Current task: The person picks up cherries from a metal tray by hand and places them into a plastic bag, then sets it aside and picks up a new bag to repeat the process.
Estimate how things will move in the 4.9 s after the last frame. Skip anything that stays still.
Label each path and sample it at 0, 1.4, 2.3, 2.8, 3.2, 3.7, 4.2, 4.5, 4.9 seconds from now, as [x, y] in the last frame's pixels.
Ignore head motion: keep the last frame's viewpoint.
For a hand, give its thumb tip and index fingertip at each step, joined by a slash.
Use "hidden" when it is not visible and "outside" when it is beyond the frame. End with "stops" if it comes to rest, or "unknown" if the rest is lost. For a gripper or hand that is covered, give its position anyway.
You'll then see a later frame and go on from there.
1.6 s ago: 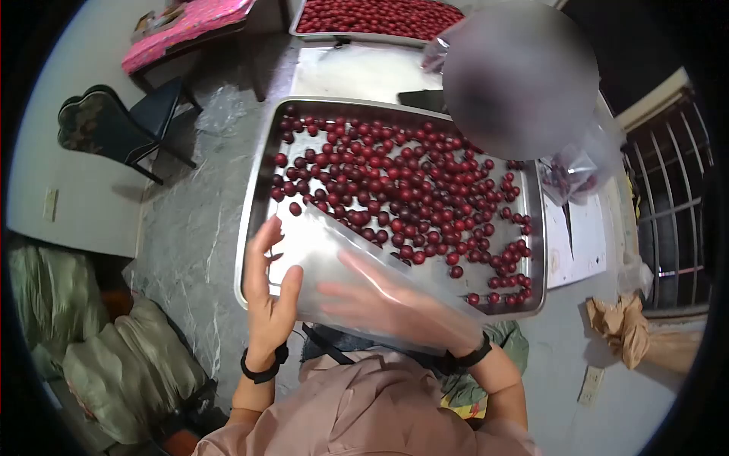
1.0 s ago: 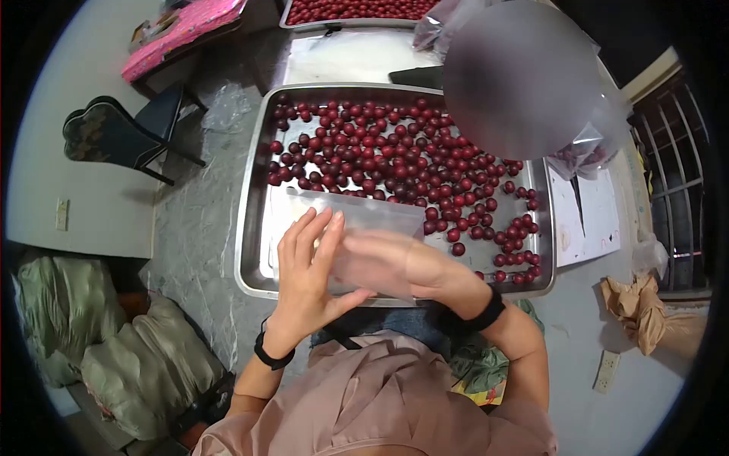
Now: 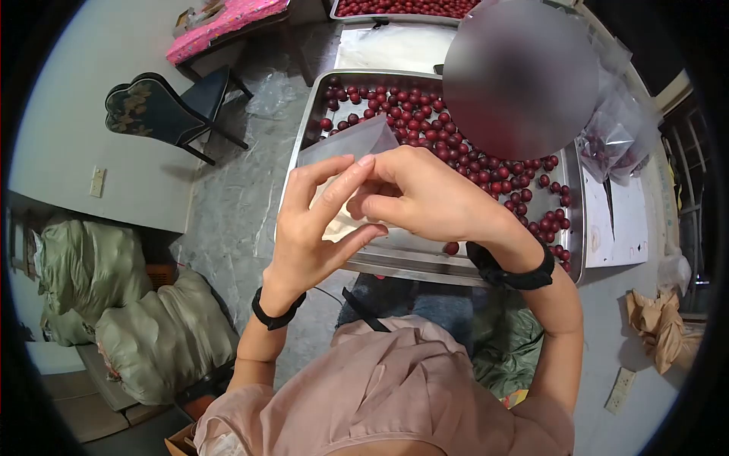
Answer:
clear plastic bag: [347, 165] [305, 171] [323, 166] [344, 160] [334, 163] [341, 159] [350, 159] [360, 157] [368, 142]
red cherry: hidden [386, 210] [386, 210] [386, 210] [386, 210] [386, 210] [386, 210] [386, 210] [405, 193]
left hand: [376, 228]/[370, 161] [264, 175]/[253, 152] [292, 169]/[280, 145] [314, 165]/[308, 141] [308, 167]/[302, 146] [311, 168]/[306, 146] [358, 193]/[327, 151] [355, 182]/[340, 165] [357, 169]/[344, 148]
right hand: [360, 206]/[355, 196] [337, 184]/[333, 179] [385, 168]/[382, 158] [435, 155]/[432, 143] [354, 215]/[340, 190] [355, 188]/[353, 183] [420, 145]/[424, 129] [437, 147]/[440, 129] [390, 219]/[387, 211]

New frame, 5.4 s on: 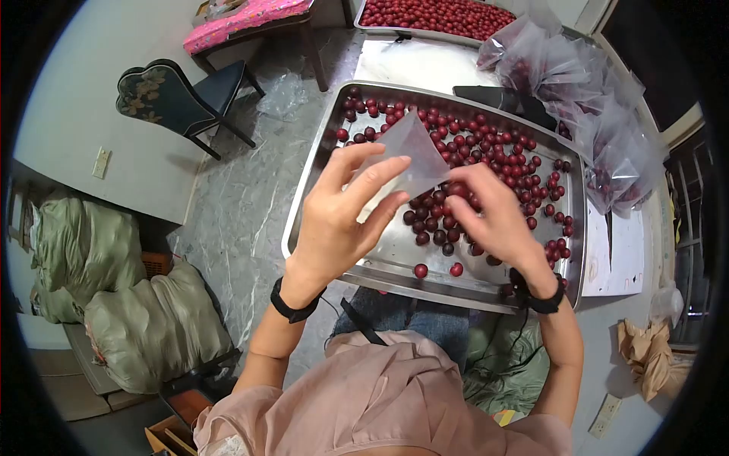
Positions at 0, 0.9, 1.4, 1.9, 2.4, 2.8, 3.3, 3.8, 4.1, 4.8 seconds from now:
clear plastic bag: [404, 157] [354, 211] [362, 219] [358, 195] [393, 179] [392, 180] [365, 199] [361, 211] [358, 213] [384, 172]
red cherry: [457, 189] [379, 190] [325, 213] [318, 205] hidden hidden hidden [311, 208] [306, 209] [323, 213]
red cherry: [420, 271] [420, 271] [420, 271] [420, 271] [420, 271] [441, 242] [482, 180] [374, 204] [352, 215] [342, 222]
left hand: [396, 195]/[403, 161] [433, 240]/[441, 227] [434, 259]/[439, 243] [400, 235]/[408, 228] [392, 217]/[392, 213] [396, 223]/[398, 216] [426, 236]/[428, 227] [432, 250]/[436, 230] [428, 250]/[433, 230] [387, 213]/[382, 205]
right hand: [453, 202]/[451, 181] [408, 211]/[382, 196] [394, 197]/[374, 209] [406, 202]/[381, 193] [442, 270]/[427, 258] [428, 276]/[417, 268] [479, 198]/[472, 171] [400, 219]/[370, 206] [381, 221]/[352, 203] [469, 186]/[444, 172]

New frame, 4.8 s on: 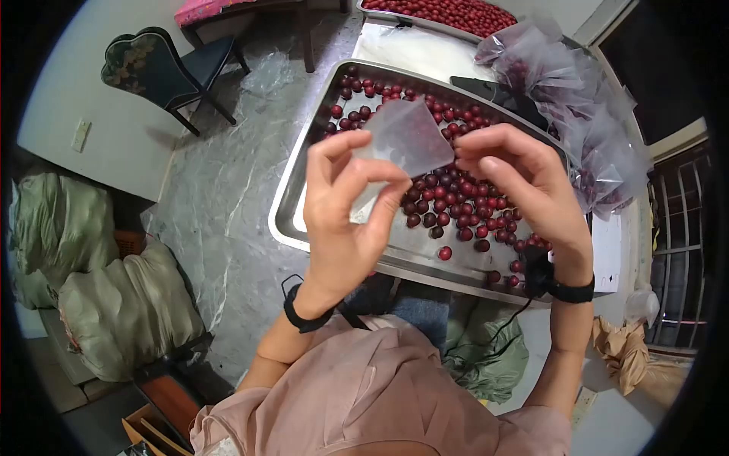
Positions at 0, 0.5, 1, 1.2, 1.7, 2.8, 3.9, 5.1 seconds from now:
clear plastic bag: [401, 142] [380, 134] [395, 124] [396, 128] [407, 135] [415, 147] [368, 179] [404, 146]
red cherry: [332, 182] [349, 185] hidden hidden hidden hidden hidden hidden
dark red cherry: [412, 220] [412, 220] [412, 220] [412, 220] hidden [470, 190] [339, 182] hidden
left hand: [400, 185]/[399, 176] [378, 96]/[365, 85] [384, 97]/[376, 85] [373, 135]/[367, 125] [396, 169]/[390, 159] [404, 182]/[405, 174] [430, 205]/[438, 192] [402, 177]/[399, 170]
right hand: [483, 165]/[459, 150] [456, 235]/[440, 226] [403, 250]/[394, 235] [429, 221]/[421, 206] [417, 228]/[402, 208] [475, 190]/[463, 185] [405, 203]/[386, 189] [418, 220]/[420, 201]

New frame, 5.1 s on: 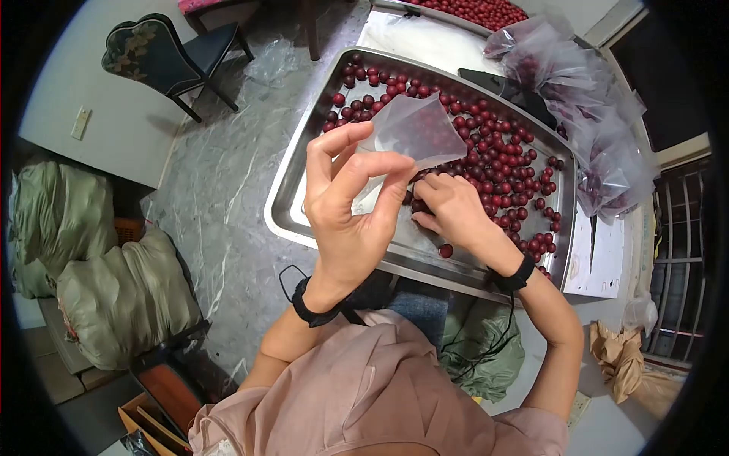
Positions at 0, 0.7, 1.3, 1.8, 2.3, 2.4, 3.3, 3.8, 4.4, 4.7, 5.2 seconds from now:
clear plastic bag: [408, 139] [410, 137] [360, 175] [358, 180] [377, 162] [375, 156] [422, 139] [419, 139] [371, 177] [368, 179] [372, 170]
dark red cherry: hidden [469, 214] [441, 154] [364, 173] hidden hidden hidden hidden hidden hidden hidden
dark red cherry: hidden hidden hidden hidden hidden hidden hidden [430, 183] [432, 162] [372, 185] hidden
left hand: [405, 172]/[402, 164] [399, 167]/[398, 158] [428, 203]/[436, 192] [434, 211]/[441, 198] [424, 198]/[427, 191] [420, 193]/[422, 185] [417, 184]/[416, 176] [414, 186]/[414, 178] [448, 212]/[456, 202] [447, 212]/[454, 200] [431, 207]/[439, 197]
right hand: [420, 216]/[422, 196] [473, 224]/[460, 202] [443, 161]/[423, 139] [396, 191]/[363, 175] [392, 188]/[371, 175] [403, 165]/[390, 161] [416, 197]/[411, 188] [435, 195]/[437, 171] [447, 179]/[426, 162] [402, 202]/[367, 181] [408, 186]/[389, 176]

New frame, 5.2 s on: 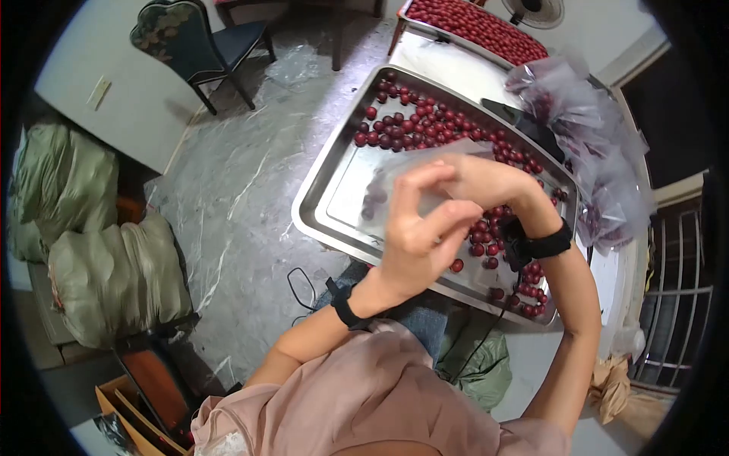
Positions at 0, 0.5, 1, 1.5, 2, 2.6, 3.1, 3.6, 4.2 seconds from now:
clear plastic bag: [416, 180] [459, 159] [455, 175] [416, 192] [411, 201] [428, 186] [471, 171] [460, 182] [423, 198]
dark red cherry: hidden [456, 233] [494, 219] [540, 199] hidden hidden hidden hidden hidden
red cherry: [457, 266] [457, 266] [457, 266] [457, 266] [457, 266] [457, 266] [457, 266] [472, 246] [498, 210]
left hand: [462, 219]/[473, 210] [454, 196]/[457, 191] [464, 209]/[469, 202] [472, 229]/[483, 219] [479, 241]/[487, 232] [467, 223]/[476, 216] [464, 205]/[466, 198] [472, 217]/[478, 208] [482, 246]/[494, 237]
right hand: [438, 200]/[421, 189] [483, 232]/[481, 219] [442, 238]/[454, 219] [542, 210]/[534, 183] [466, 202]/[442, 187] [441, 207]/[420, 193] [493, 261]/[487, 248] [460, 276]/[459, 260] [503, 213]/[483, 195]

